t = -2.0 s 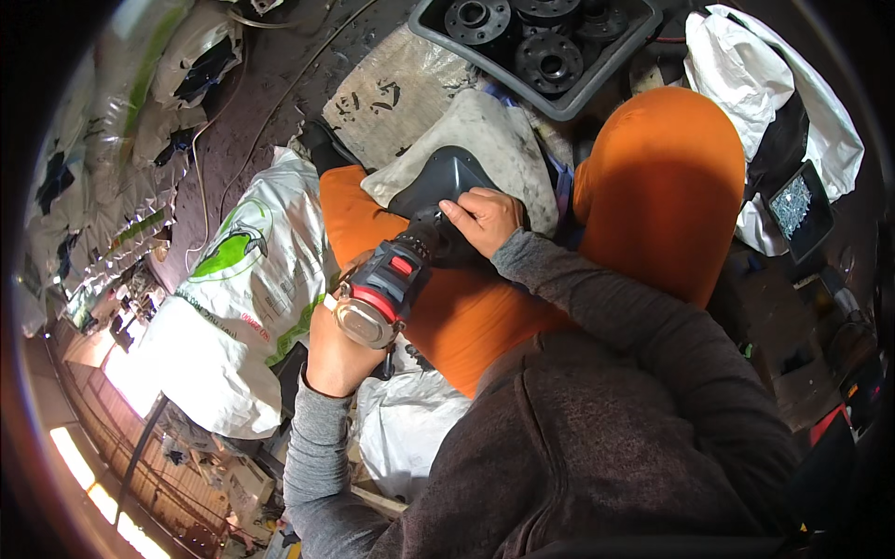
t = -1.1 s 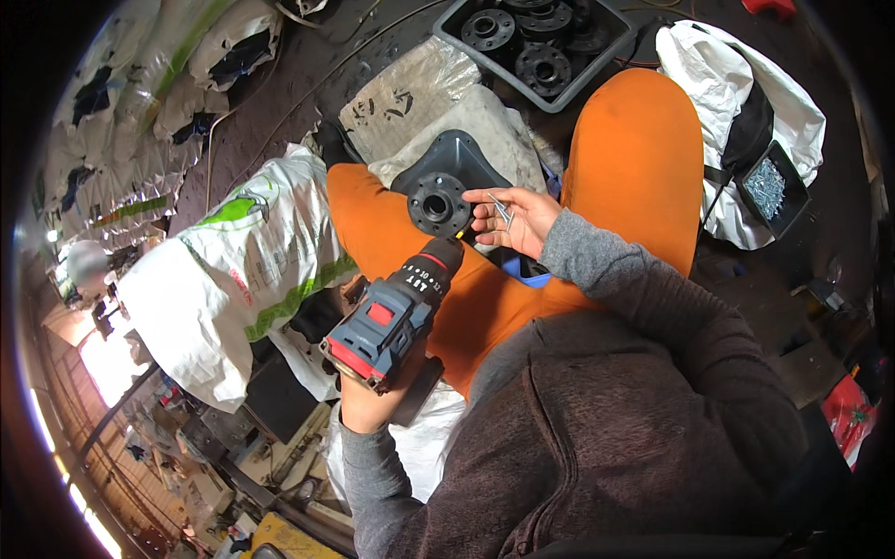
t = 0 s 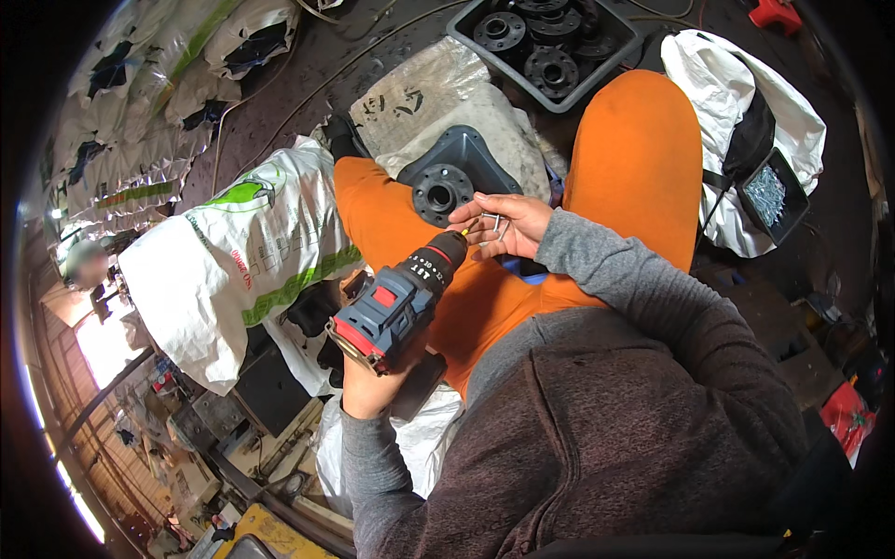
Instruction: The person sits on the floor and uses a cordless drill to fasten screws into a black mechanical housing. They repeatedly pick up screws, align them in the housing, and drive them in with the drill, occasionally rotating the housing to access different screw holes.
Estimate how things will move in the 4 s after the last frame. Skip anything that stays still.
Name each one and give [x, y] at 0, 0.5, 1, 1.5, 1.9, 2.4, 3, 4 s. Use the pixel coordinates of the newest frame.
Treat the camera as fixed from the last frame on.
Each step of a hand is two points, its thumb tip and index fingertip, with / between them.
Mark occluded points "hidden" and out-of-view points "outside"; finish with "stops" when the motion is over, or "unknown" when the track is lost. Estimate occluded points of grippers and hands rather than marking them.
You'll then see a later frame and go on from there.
grey and red cordless drill: [397, 300] [386, 313] [396, 316] [399, 314] [416, 324] [393, 261] [383, 261] [415, 249]
handful of silver screws: [491, 224] [493, 225] [496, 244] [498, 245] [502, 250] [492, 172] hidden hidden
left hand: [422, 334]/[420, 313] [414, 346]/[410, 324] [420, 348]/[415, 327] [421, 342]/[416, 322] [426, 347]/[417, 306] [402, 287]/[402, 265] [397, 301]/[392, 273] [417, 286]/[413, 234]
right hand: [477, 194]/[452, 219] [481, 203]/[460, 215] [475, 221]/[469, 229] [474, 218]/[469, 227] [477, 228]/[471, 238] [459, 164]/[468, 182] [448, 177]/[466, 193] [447, 183]/[466, 202]

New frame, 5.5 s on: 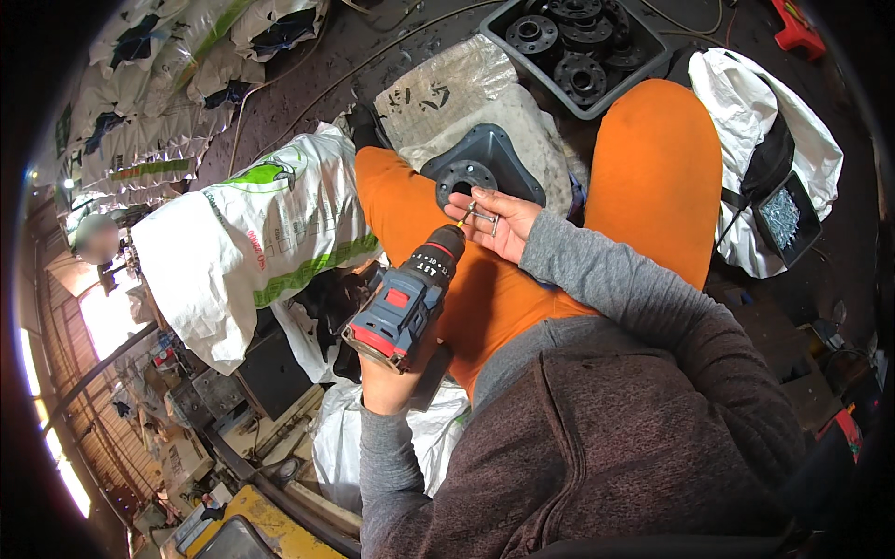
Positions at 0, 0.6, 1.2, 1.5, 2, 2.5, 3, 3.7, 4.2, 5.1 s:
grey and red cordless drill: [406, 302] [439, 311] [403, 274] [405, 251] [417, 264] [386, 259] [381, 236] [397, 230] [401, 239] [377, 220]
handful of silver screws: [485, 219] [492, 231] [518, 183] [514, 177] [496, 162] hidden hidden hidden hidden hidden
left hand: [434, 327]/[430, 307] [447, 335]/[417, 278] [413, 302]/[412, 283] [408, 293]/[402, 271] [423, 292]/[420, 244] [408, 287]/[408, 255] [389, 275]/[380, 251] [391, 261]/[391, 217] [385, 259]/[391, 211] [390, 255]/[384, 231]
right hand: [477, 190]/[471, 193] [472, 204]/[470, 209] [511, 169]/[497, 153] [508, 150]/[492, 157] [485, 133]/[475, 142] [438, 176]/[460, 167] [440, 180]/[466, 176] [427, 195]/[447, 183] [436, 192]/[449, 183] [479, 155]/[484, 163]

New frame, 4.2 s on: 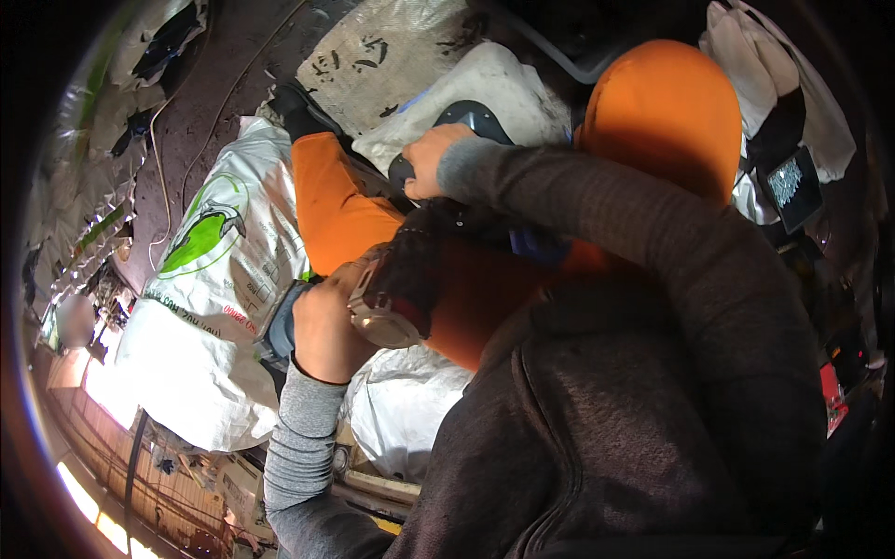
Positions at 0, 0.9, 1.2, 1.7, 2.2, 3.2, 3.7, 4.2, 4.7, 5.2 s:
grey and red cordless drill: [403, 282] [366, 266] [366, 265] [366, 259] [365, 257] [371, 310] [478, 320] [508, 316] [511, 316] [386, 349]
black flared housing with round flange: [464, 147] [451, 169] [453, 170] [451, 171] [452, 171] [454, 164] [515, 144] [476, 184] [472, 205] [485, 178]
left hand: [393, 309]/[380, 253] [395, 300]/[378, 273] [388, 298]/[377, 271] [391, 293]/[382, 264] [399, 291]/[388, 264] [407, 332]/[397, 307] [488, 339]/[455, 306] [501, 336]/[486, 302] [501, 342]/[486, 301] [421, 364]/[402, 343]
right hand: [413, 185]/[422, 164] [458, 134]/[461, 136] [434, 158]/[446, 155] [434, 157]/[446, 154] [435, 157]/[444, 154] [455, 154]/[478, 160] [572, 105]/[542, 133] [557, 122]/[573, 170] [557, 152]/[581, 201] [503, 138]/[509, 153]

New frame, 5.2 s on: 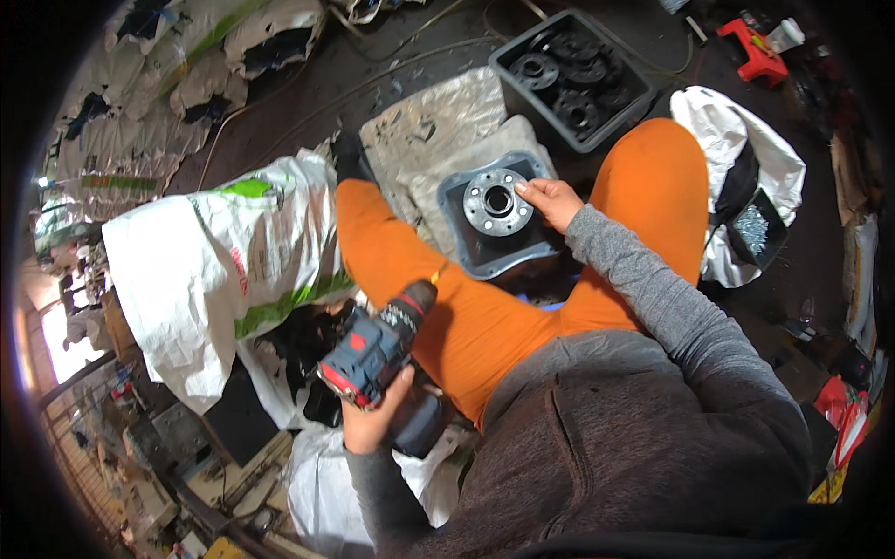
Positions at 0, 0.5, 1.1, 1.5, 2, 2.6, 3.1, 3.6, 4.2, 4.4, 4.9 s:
grey and red cordless drill: [373, 347] [405, 244] [390, 271] [398, 267] [409, 242] [433, 229] [433, 232] [505, 361] [494, 373] stops
black flared housing with round flange: [498, 215] [489, 212] [486, 211] [492, 216] [485, 209] [483, 208] [481, 208] [477, 195] [483, 259] [459, 285] [426, 267]
left hand: [406, 372]/[391, 346] [416, 282]/[415, 251] [407, 302]/[404, 275] [417, 296]/[416, 268] [415, 281]/[418, 250] [411, 264]/[430, 198] [414, 271]/[421, 205] [482, 402]/[482, 338] [415, 315]/[345, 257] [419, 303]/[373, 246] [364, 310]/[341, 285]
right hand: [516, 186]/[518, 205] [499, 209]/[517, 223] [465, 219]/[469, 205] [481, 155]/[482, 154] [491, 199]/[503, 207] [485, 201]/[496, 206] [483, 199]/[496, 207] [506, 143]/[494, 164] [513, 219]/[490, 238] [499, 233]/[481, 253] [479, 229]/[475, 262]

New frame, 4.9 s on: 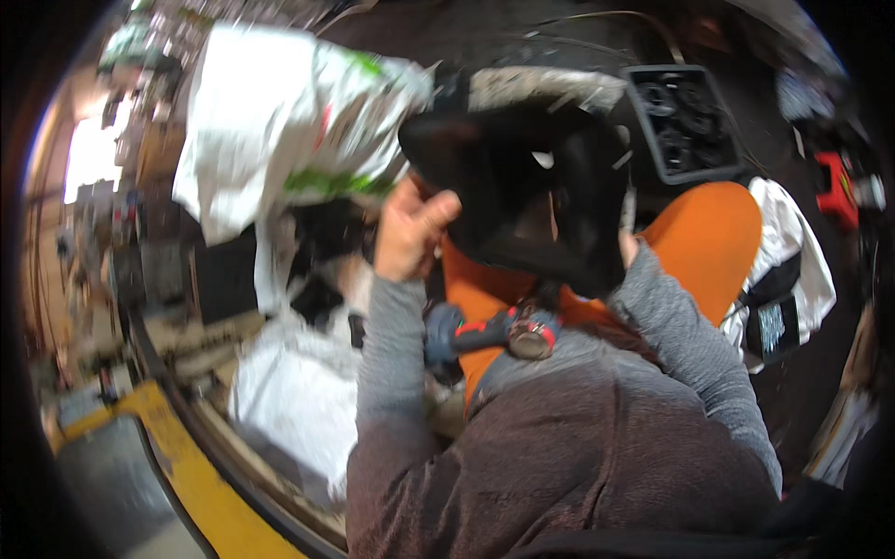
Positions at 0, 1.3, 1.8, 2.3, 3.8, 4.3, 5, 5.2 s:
grey and red cordless drill: [510, 330] [510, 330] [510, 330] [510, 330] [529, 312] [482, 266] [528, 269] [552, 292]
black flared housing with round flange: [517, 193] [297, 76] hidden hidden hidden hidden hidden hidden
black round flange with holes: [675, 152] [675, 152] [675, 152] [675, 152] [570, 180] [577, 180] stops
handful of silver screws: hidden hidden hidden hidden hidden [613, 219] [590, 221] [586, 221]
left hand: [447, 198]/[435, 169] [330, 91]/[307, 83] [304, 72]/[286, 52] [542, 107]/[582, 66] [512, 324]/[519, 277] [495, 302]/[511, 271] [519, 299]/[534, 250] [522, 303]/[541, 243]
right hand: [572, 189]/[557, 213] [730, 207]/[719, 189] [756, 269]/[752, 260] [756, 211]/[752, 201] [590, 199]/[586, 196] [616, 195]/[598, 174] [593, 195]/[590, 179] [589, 195]/[584, 181]

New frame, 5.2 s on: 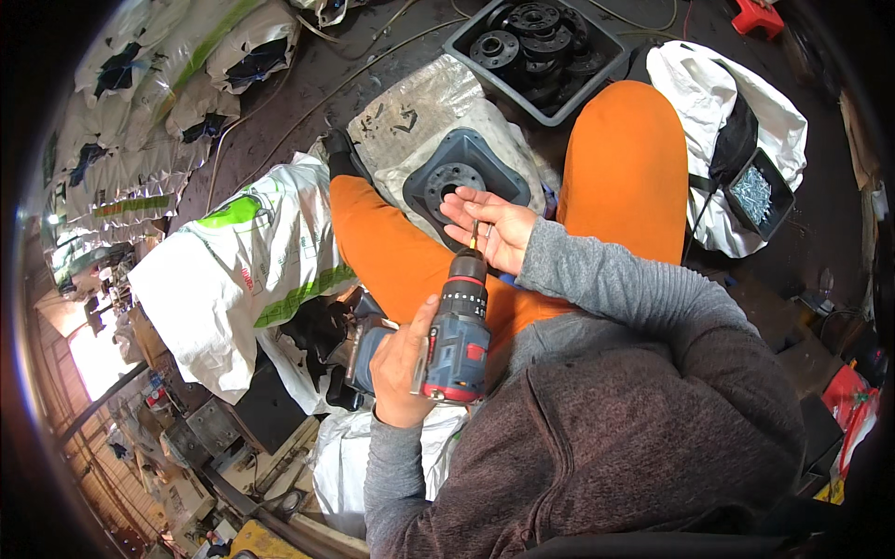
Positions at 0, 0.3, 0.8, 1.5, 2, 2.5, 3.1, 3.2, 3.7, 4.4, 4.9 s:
grey and red cordless drill: [456, 335] [394, 304] [374, 246] [358, 227] [365, 217] [374, 216] [407, 296] [432, 297] [477, 302] [414, 251] [413, 208]
left hand: [449, 348]/[423, 298] [416, 328]/[398, 281] [386, 274]/[385, 251] [374, 264]/[370, 240] [376, 253]/[380, 231] [381, 250]/[387, 227] [425, 324]/[419, 294] [447, 320]/[441, 292] [464, 332]/[449, 267] [424, 292]/[414, 266] [406, 254]/[404, 229]
right hand: [468, 203]/[458, 191] [502, 176]/[489, 183] [456, 185]/[463, 186] [444, 182]/[452, 188] [454, 186]/[464, 187] [458, 190]/[471, 190] [491, 200]/[471, 177] [486, 201]/[467, 174] [489, 201]/[481, 188] [471, 185]/[469, 192] [469, 189]/[469, 195]

